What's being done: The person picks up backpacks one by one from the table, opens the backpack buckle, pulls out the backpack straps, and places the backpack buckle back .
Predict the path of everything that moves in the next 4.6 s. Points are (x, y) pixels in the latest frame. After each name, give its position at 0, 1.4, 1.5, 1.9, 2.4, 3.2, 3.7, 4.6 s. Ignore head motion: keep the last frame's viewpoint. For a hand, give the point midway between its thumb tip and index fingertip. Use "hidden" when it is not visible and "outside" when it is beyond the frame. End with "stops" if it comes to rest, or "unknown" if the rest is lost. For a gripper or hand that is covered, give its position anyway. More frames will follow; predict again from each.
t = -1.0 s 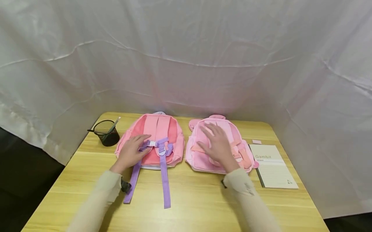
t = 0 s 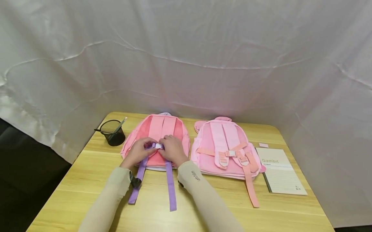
right hand: (161, 147) (164, 150) (165, 150) (165, 149) (166, 146) (169, 142) (160, 144) (161, 141)

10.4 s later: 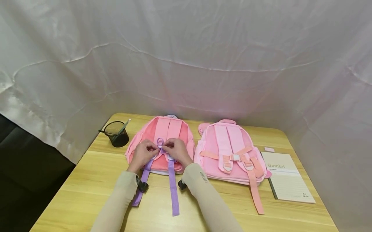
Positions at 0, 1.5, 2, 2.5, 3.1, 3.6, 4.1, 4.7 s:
left hand: (160, 150) (162, 149) (163, 149) (163, 149) (163, 145) (166, 137) stops
right hand: (164, 146) (167, 140) (168, 139) (169, 137) (170, 135) (170, 137) stops

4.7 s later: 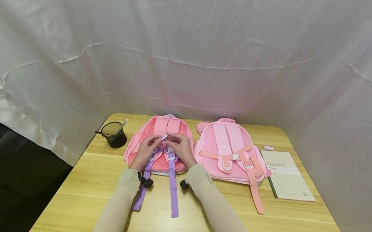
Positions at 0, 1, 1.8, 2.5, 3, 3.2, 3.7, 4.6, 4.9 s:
left hand: (163, 138) (165, 141) (167, 143) (167, 148) stops
right hand: (167, 138) (169, 136) (167, 138) (168, 139) (170, 132) (171, 133) (173, 133) (182, 134) (184, 136)

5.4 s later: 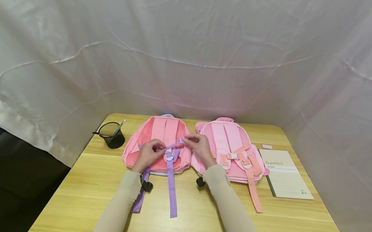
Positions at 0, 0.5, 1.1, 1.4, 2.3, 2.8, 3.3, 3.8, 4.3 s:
left hand: (167, 149) (167, 149) (167, 149) (167, 149) (167, 149) (183, 148) (222, 154) (230, 157) (230, 157)
right hand: (185, 139) (186, 141) (186, 142) (186, 142) (190, 139) (220, 140) (236, 153) (234, 157) (234, 158)

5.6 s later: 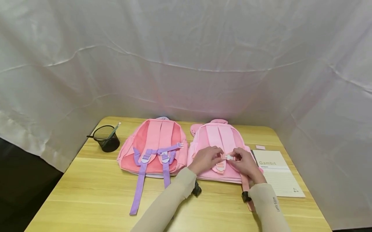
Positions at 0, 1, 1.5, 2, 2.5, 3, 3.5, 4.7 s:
right hand: (231, 159) (232, 153) (234, 150) (226, 150) (224, 155) (223, 154) stops

